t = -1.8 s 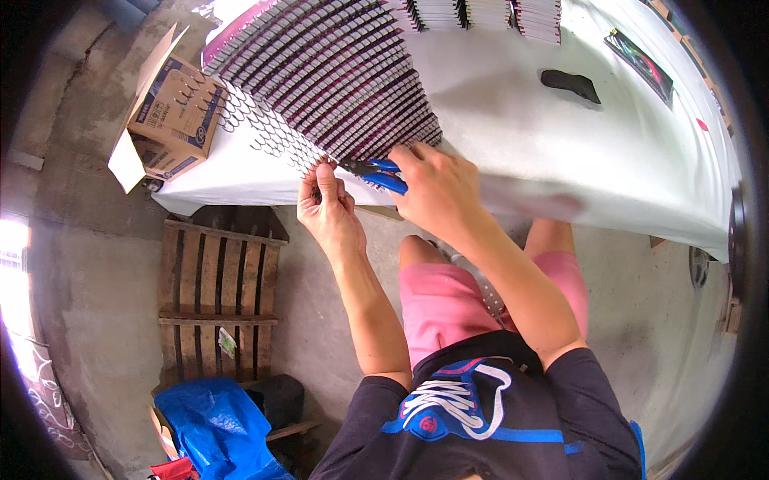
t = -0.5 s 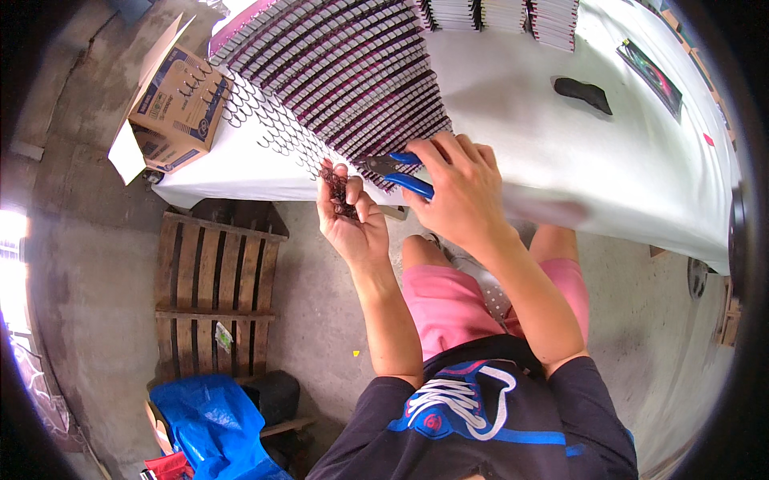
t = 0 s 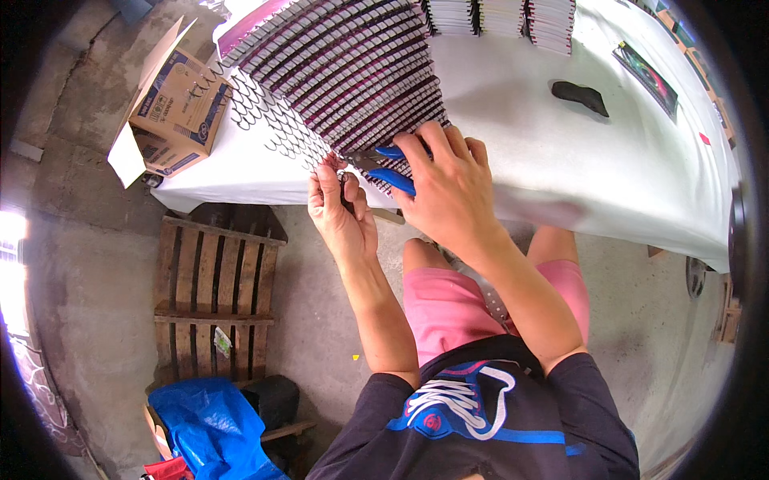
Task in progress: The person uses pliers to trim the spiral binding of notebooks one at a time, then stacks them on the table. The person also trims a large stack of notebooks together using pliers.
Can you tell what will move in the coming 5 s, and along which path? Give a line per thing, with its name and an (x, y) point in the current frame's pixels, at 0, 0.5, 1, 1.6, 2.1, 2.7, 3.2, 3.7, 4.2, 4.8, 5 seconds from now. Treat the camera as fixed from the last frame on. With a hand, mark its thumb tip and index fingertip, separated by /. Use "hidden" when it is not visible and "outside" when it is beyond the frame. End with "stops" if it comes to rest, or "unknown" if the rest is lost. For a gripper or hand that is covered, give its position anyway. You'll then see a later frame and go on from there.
blue-handled cutting pliers: (384, 166) (384, 167) (374, 159) (377, 163) (387, 152) (366, 154) (470, 157) (504, 166) (506, 168) (494, 161) (426, 195)
bunch of black spiral offcuts: (345, 196) (325, 196) (315, 198) (317, 189) (324, 193) (317, 186) (314, 211) (215, 84) hidden hidden hidden
left hand: (306, 176)/(327, 155) (327, 167)/(329, 154) (322, 170)/(321, 155) (324, 168)/(324, 158) (295, 177)/(315, 162) (309, 160)/(316, 146) (295, 198)/(309, 185) (202, 77)/(211, 69) (187, 20)/(196, 27) (289, 171)/(258, 136) (332, 168)/(302, 147)
right hand: (399, 182)/(406, 155) (402, 186)/(407, 159) (397, 178)/(398, 139) (405, 168)/(411, 160) (400, 173)/(406, 133) (389, 167)/(396, 145) (463, 171)/(472, 147) (500, 174)/(510, 148) (504, 178)/(512, 151) (482, 177)/(491, 145) (433, 206)/(434, 164)

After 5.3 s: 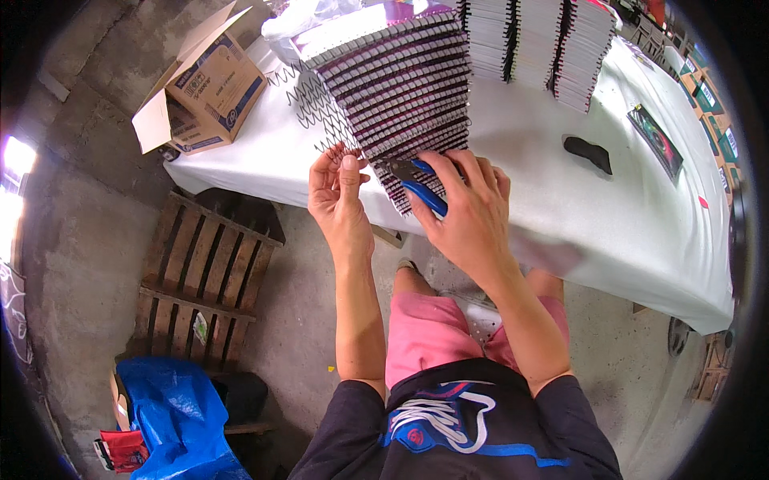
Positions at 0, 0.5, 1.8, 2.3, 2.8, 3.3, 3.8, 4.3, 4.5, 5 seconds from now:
blue-handled cutting pliers: (415, 180) (401, 178) (397, 170) (402, 170) (415, 180) (400, 162) (393, 166) (399, 156) stops
bunch of black spiral offcuts: hidden (341, 161) (342, 166) (357, 177) (331, 196) (332, 193) (324, 176) (326, 181) (328, 181) (333, 170)
left hand: (348, 159)/(341, 144) (350, 161)/(330, 143) (352, 164)/(345, 153) (358, 173)/(345, 164) (310, 199)/(316, 185) (302, 173)/(323, 164) (336, 150)/(337, 141) (339, 150)/(333, 140) (341, 152)/(335, 142) (331, 155)/(339, 147)
right hand: (417, 198)/(428, 158) (405, 193)/(418, 160) (404, 187)/(417, 160) (413, 189)/(420, 159) (415, 193)/(424, 157) (410, 186)/(415, 139) (408, 184)/(413, 152) (409, 177)/(417, 138) (411, 178)/(420, 138) (411, 183)/(413, 153)

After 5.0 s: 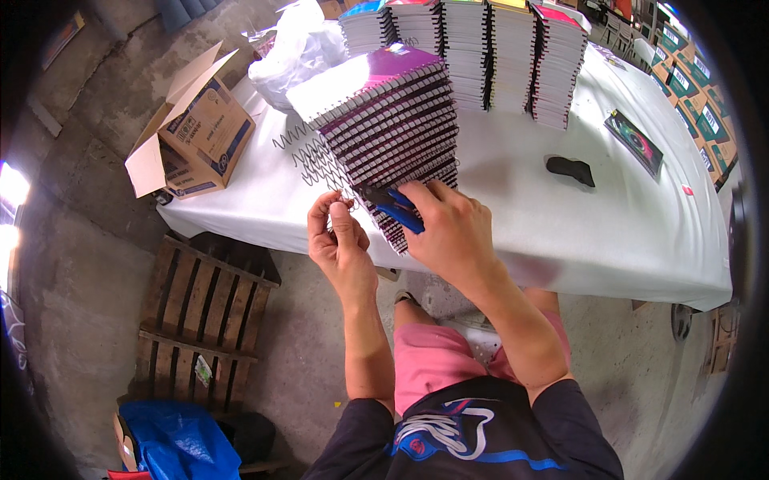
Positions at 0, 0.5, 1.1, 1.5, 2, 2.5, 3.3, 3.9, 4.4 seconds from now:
blue-handled cutting pliers: (393, 205) (396, 197) (386, 195) (402, 193) (389, 189) (505, 216) (481, 245) (478, 230) (446, 212)
bunch of black spiral offcuts: (333, 218) (333, 221) (320, 213) (321, 217) (322, 219) (275, 197) hidden hidden hidden
left hand: (330, 205)/(336, 195) (311, 204)/(320, 194) (329, 185)/(330, 171) (334, 187)/(331, 168) (333, 189)/(332, 172) (257, 185)/(265, 176) (225, 43)/(240, 51) (257, 143)/(264, 123) (324, 177)/(289, 153)
right hand: (406, 224)/(406, 196) (407, 214)/(410, 178) (398, 210)/(405, 190) (409, 209)/(416, 181) (397, 205)/(405, 182) (482, 219)/(496, 207) (478, 249)/(482, 225) (482, 243)/(484, 210) (453, 231)/(451, 180)

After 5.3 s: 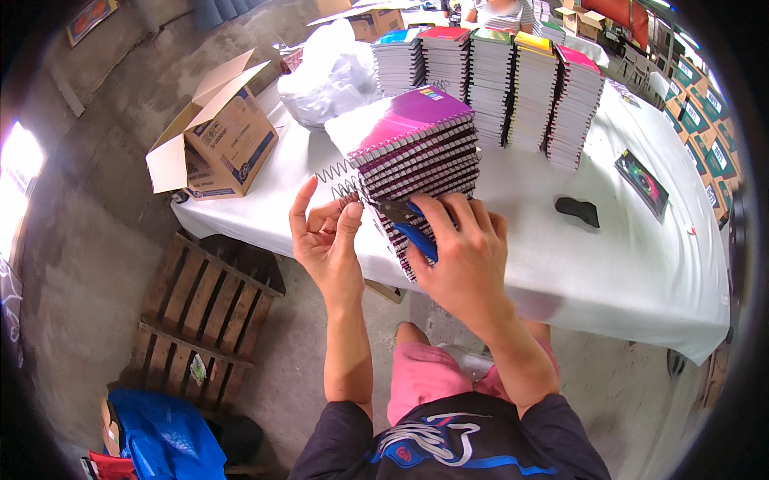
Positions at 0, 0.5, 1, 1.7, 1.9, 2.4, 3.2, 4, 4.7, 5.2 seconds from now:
blue-handled cutting pliers: (410, 223) (419, 227) (402, 213) (412, 207) (402, 206) (410, 209) (418, 201) (419, 209) (413, 186) (413, 188)
bunch of black spiral offcuts: (345, 202) (341, 200) (343, 199) (340, 206) (345, 222) (340, 217) (337, 212) (353, 220) (321, 206) (331, 205)
left hand: (355, 205)/(313, 179) (348, 206)/(335, 190) (351, 208)/(339, 192) (323, 205)/(339, 193) (314, 193)/(341, 182) (345, 197)/(346, 174) (351, 195)/(347, 175) (330, 206)/(344, 187) (362, 180)/(337, 151) (371, 177)/(357, 156)
right hand: (419, 243)/(422, 202) (421, 242)/(427, 210) (406, 231)/(416, 198) (415, 227)/(425, 184) (409, 224)/(418, 183) (411, 227)/(423, 187) (420, 221)/(431, 176) (422, 223)/(425, 190) (421, 211)/(425, 157) (425, 208)/(427, 158)

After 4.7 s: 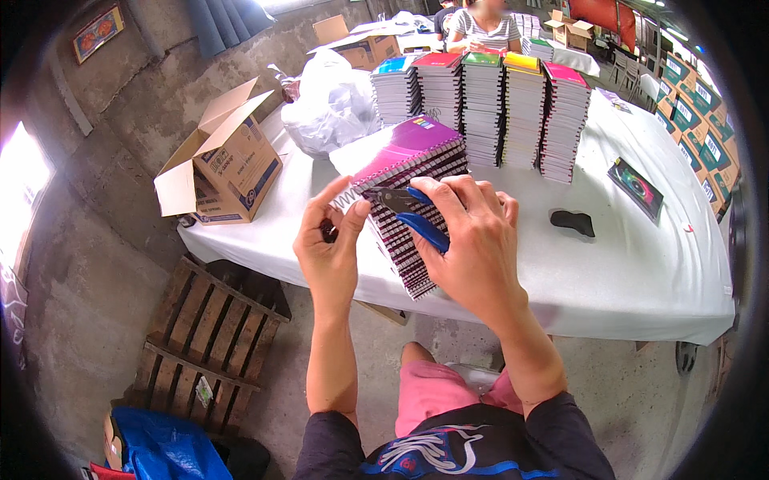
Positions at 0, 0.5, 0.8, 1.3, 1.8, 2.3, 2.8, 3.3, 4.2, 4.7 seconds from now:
blue-handled cutting pliers: (412, 210) (412, 212) (411, 214) (411, 214) (528, 250) (497, 296) (504, 306) (504, 285) (403, 224) (416, 242)
bunch of black spiral offcuts: (329, 230) (338, 229) (339, 229) (334, 229) (339, 262) hidden hidden hidden hidden hidden
left hand: (365, 206)/(342, 180) (374, 203)/(360, 185) (375, 204)/(360, 184) (366, 205)/(355, 185) (328, 245)/(330, 243) (264, 96)/(261, 96) (252, 89)/(262, 72) (362, 202)/(387, 168) (355, 179)/(381, 167) (350, 182)/(378, 168)
right hand: (420, 233)/(421, 183) (424, 230)/(423, 184) (416, 232)/(421, 190) (412, 234)/(417, 197) (514, 254)/(527, 240) (502, 296)/(506, 281) (503, 306)/(510, 289) (500, 292)/(513, 272) (398, 241)/(398, 209) (410, 251)/(412, 222)

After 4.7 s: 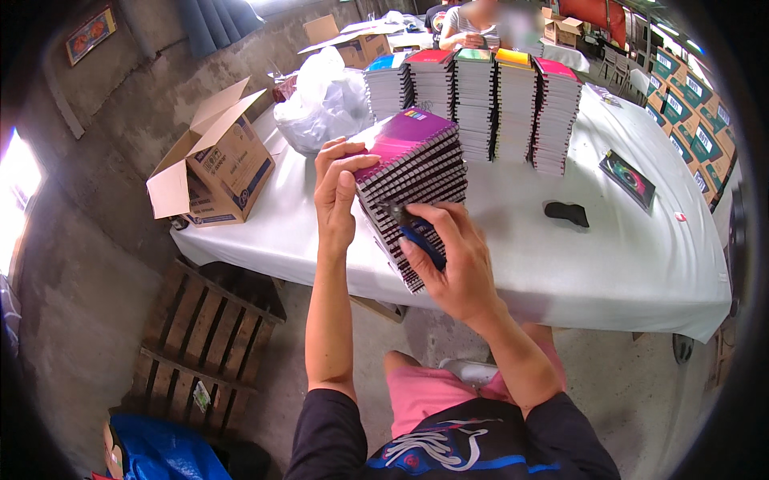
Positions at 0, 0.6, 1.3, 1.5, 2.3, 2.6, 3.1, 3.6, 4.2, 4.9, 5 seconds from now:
blue-handled cutting pliers: (416, 232) (413, 222) (399, 226) (395, 238) (399, 231) (396, 243) (410, 232) (398, 240) (406, 235) (403, 251) (406, 250)
right hand: (410, 241)/(412, 211) (405, 235)/(410, 203) (396, 238)/(394, 210) (397, 240)/(393, 219) (395, 244)/(396, 217) (396, 243)/(389, 239) (405, 248)/(410, 214) (396, 247)/(394, 235) (403, 251)/(406, 218) (398, 261)/(402, 239) (403, 262)/(409, 235)

